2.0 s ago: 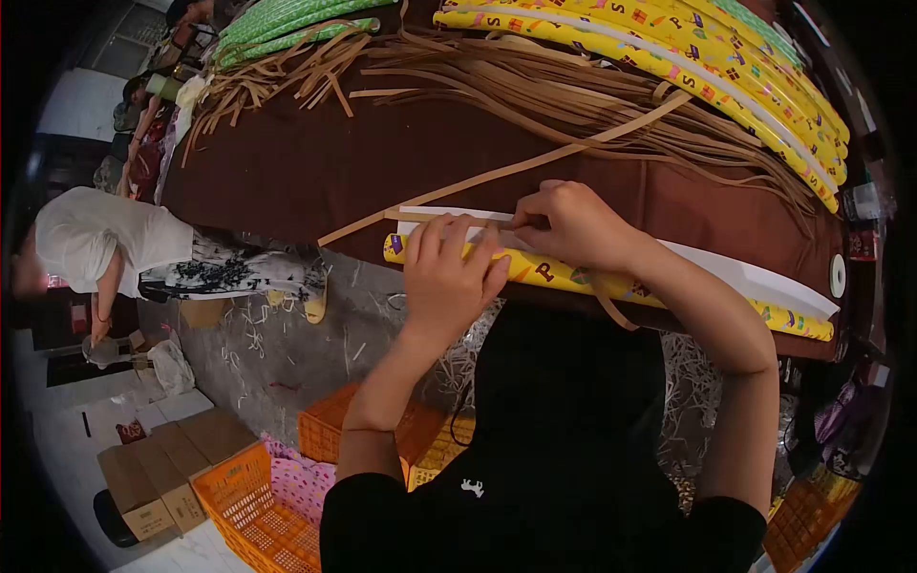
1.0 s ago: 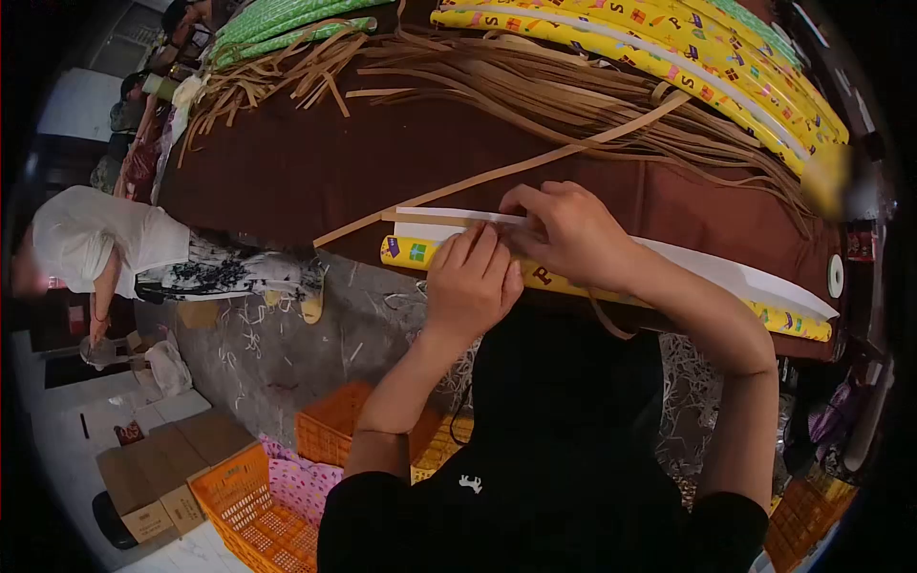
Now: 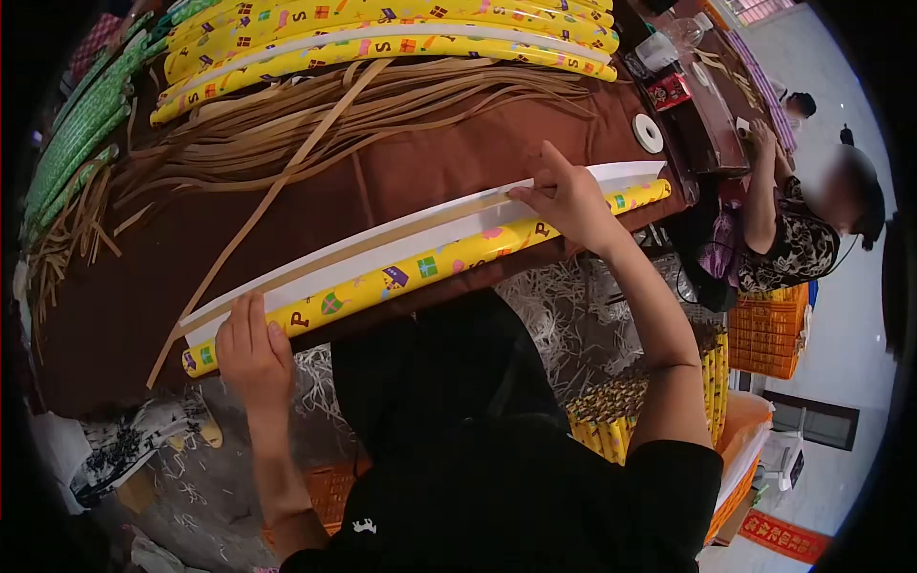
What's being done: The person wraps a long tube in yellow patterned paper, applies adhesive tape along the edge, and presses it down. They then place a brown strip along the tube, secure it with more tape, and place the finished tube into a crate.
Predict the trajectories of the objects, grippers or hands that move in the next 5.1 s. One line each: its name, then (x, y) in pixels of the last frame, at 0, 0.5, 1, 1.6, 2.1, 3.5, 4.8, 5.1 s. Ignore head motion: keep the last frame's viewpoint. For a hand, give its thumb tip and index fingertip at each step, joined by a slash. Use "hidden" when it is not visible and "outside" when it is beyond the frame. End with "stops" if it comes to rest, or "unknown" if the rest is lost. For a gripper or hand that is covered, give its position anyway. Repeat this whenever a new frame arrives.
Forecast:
yellow patterned paper roll: (423, 269) (416, 269) (417, 269) (462, 252) (499, 243) (507, 245) (494, 251) (490, 249)
brown paper strip: (405, 232) (400, 234) (401, 230) (432, 220) (467, 211) (466, 212) (458, 216) (453, 215)
left hand: (268, 322)/(256, 295) (268, 322)/(257, 293) (296, 308)/(282, 285) (455, 256)/(441, 223) (444, 260)/(433, 226) (433, 271)/(425, 234) stops
right hand: (517, 195)/(528, 166) (514, 194)/(526, 169) (514, 194)/(523, 168) (532, 192)/(551, 164) (670, 181)/(666, 182) (637, 174)/(645, 175) (645, 173)/(644, 165) (645, 170)/(650, 163)

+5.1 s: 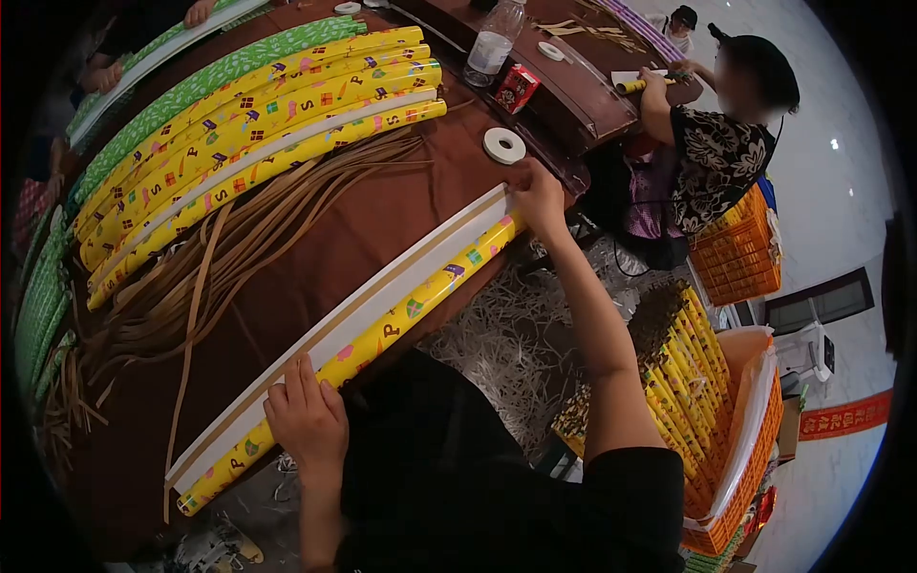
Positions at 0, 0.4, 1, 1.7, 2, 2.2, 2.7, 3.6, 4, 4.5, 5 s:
yellow patterned paper roll: (365, 344) (344, 364) (329, 377) (326, 385) (330, 379) (325, 382) (313, 362) (312, 370) (299, 385) (298, 393) (308, 387)
brown paper strip: (341, 315) (321, 338) (305, 345) (305, 345) (305, 345) (297, 349) (294, 339) hidden hidden hidden hidden
left hand: (319, 382)/(301, 355) (322, 382)/(296, 361) (326, 383)/(309, 385) (331, 388)/(310, 386) (336, 392)/(310, 384) (332, 401)/(305, 384) (314, 383)/(299, 361) (317, 388)/(301, 375) (96, 320)/(42, 282) (82, 216)/(65, 184) (318, 408)/(284, 374)

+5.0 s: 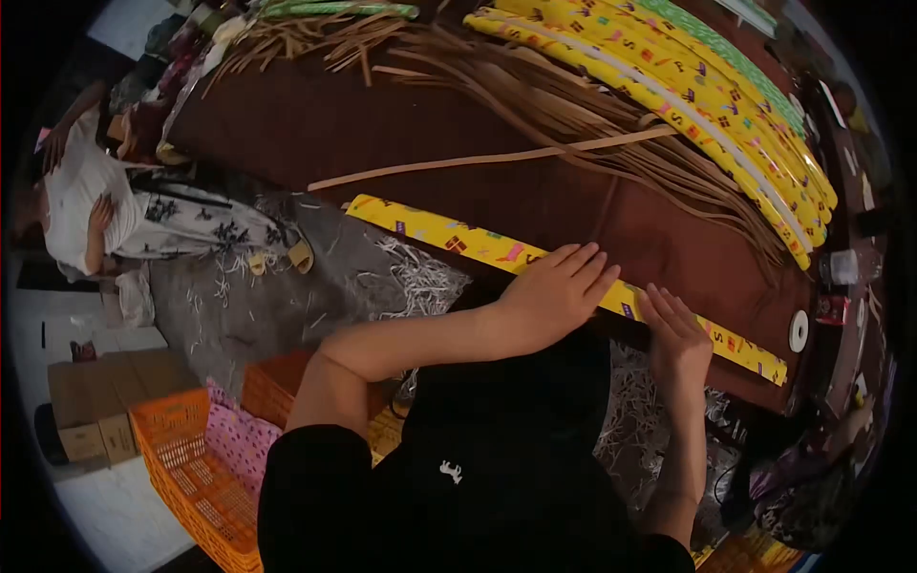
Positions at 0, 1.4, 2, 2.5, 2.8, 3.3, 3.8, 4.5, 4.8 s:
yellow patterned paper roll: (608, 294) (668, 316) (661, 315) (669, 320) (666, 317) (688, 318) (688, 322) (624, 295) (616, 292)
left hand: (586, 309)/(609, 267) (588, 289)/(624, 267) (590, 286)/(625, 262) (595, 292)/(628, 265) (605, 290)/(625, 257) (611, 281)/(627, 246) (613, 281)/(629, 242) (625, 303)/(630, 246) (623, 304)/(627, 246)
right hand: (660, 327)/(646, 294) (792, 379)/(787, 376) (781, 392)/(775, 401) (723, 347)/(708, 351) (715, 364)/(705, 351) (622, 331)/(655, 294) (748, 387)/(785, 369) (612, 355)/(663, 296) (743, 367)/(781, 349)

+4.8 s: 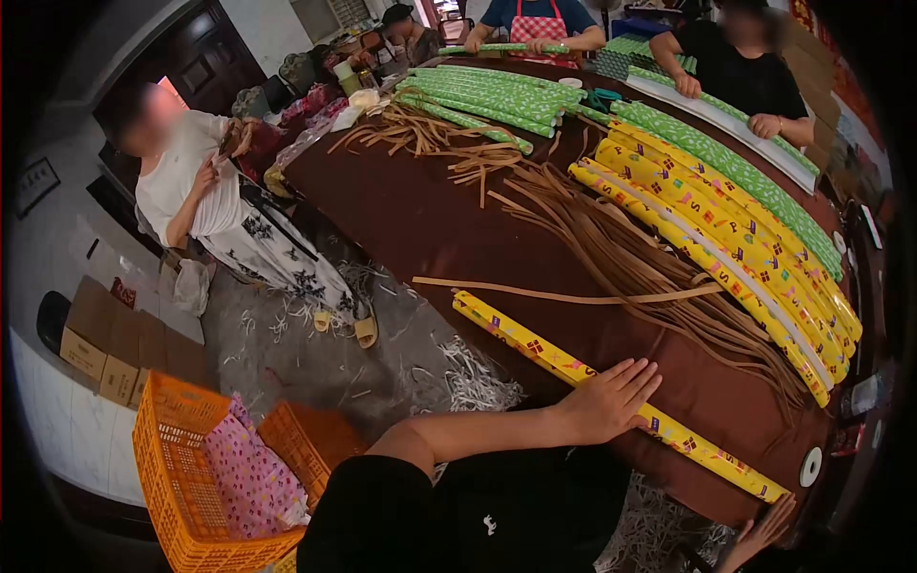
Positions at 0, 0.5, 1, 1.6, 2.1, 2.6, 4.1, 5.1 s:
yellow patterned paper roll: (638, 414) (629, 405) (591, 387) (584, 386) (604, 394) (607, 397) (624, 402) (655, 417)
left hand: (642, 425)/(654, 377) (585, 388)/(589, 349) (459, 310)/(445, 289) (473, 323)/(461, 298) (474, 323)/(465, 295) (474, 315)/(459, 291) (471, 314)/(462, 289) (528, 337)/(540, 310)
right hand: (745, 496)/(784, 477) (668, 460)/(705, 430) (535, 382)/(566, 347) (491, 335)/(491, 317) (485, 338)/(491, 318) (483, 348)/(491, 325) (606, 398)/(645, 376) (543, 415)/(578, 373)

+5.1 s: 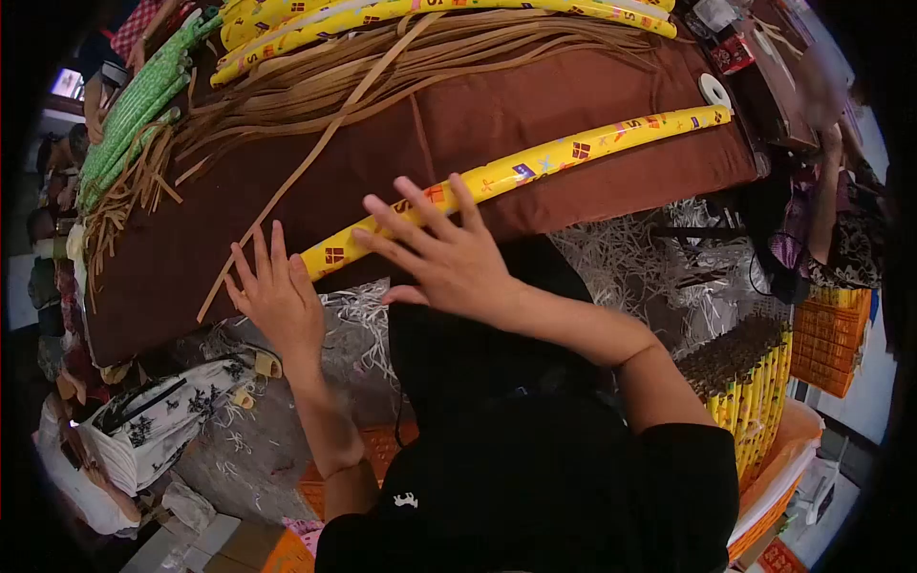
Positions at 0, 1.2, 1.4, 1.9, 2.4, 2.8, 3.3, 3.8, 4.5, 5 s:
yellow patterned paper roll: (494, 179) (584, 160) (533, 191) (607, 222) (747, 115) (803, 343) (780, 446) (777, 432) (784, 406) (795, 407)
left hand: (291, 257)/(276, 223) (316, 265)/(297, 232) (294, 248)/(284, 209) (551, 193)/(580, 160) (775, 254)/(811, 235) (660, 327)/(694, 322) (719, 373)/(736, 357) (705, 332)/(722, 317) (639, 250)/(650, 225) (580, 248)/(596, 228)
right hand: (385, 300)/(359, 233) (687, 144)/(704, 112) (718, 194)/(735, 168) (658, 312)/(668, 300) (630, 313)/(643, 309) (689, 321)/(685, 322) (749, 374)/(738, 367) (758, 359)/(749, 348) (774, 399)/(768, 414) (787, 363)/(790, 361)

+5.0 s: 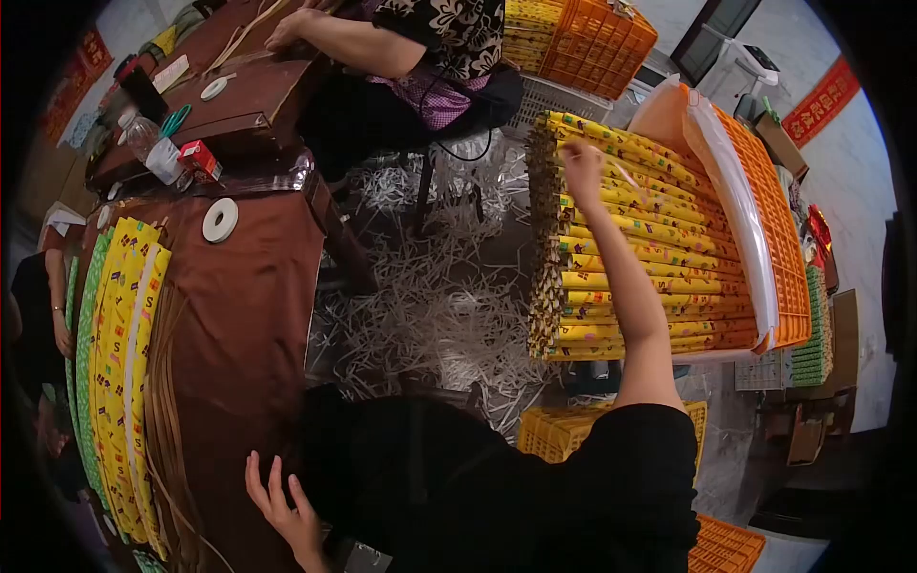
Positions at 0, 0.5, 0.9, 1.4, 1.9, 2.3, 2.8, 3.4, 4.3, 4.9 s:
yellow patterned paper roll: (140, 408) (140, 408) (140, 408) (140, 408) (140, 408) (140, 408) (149, 417) (119, 407) (256, 483) (261, 482)
brown paper strip: (215, 553) (215, 553) (215, 553) (215, 553) (215, 553) (215, 553) (189, 544) (175, 567) hidden hidden
left hand: (286, 479)/(276, 459) (261, 468)/(239, 455) (233, 493)/(215, 481) (245, 512)/(230, 497) (246, 528)/(231, 513) (217, 527)/(193, 516) (203, 535)/(173, 523) (192, 534)/(180, 516) (273, 572)/(242, 567) (267, 572)/(242, 563)
right hand: (562, 152)/(562, 146) (575, 125)/(581, 100) (574, 146)/(590, 131) (557, 159)/(577, 157) (561, 159)/(572, 156) (257, 255)/(247, 250) (142, 395)/(129, 392) (129, 360)/(106, 362) (239, 389)/(215, 404) (243, 414)/(212, 428)

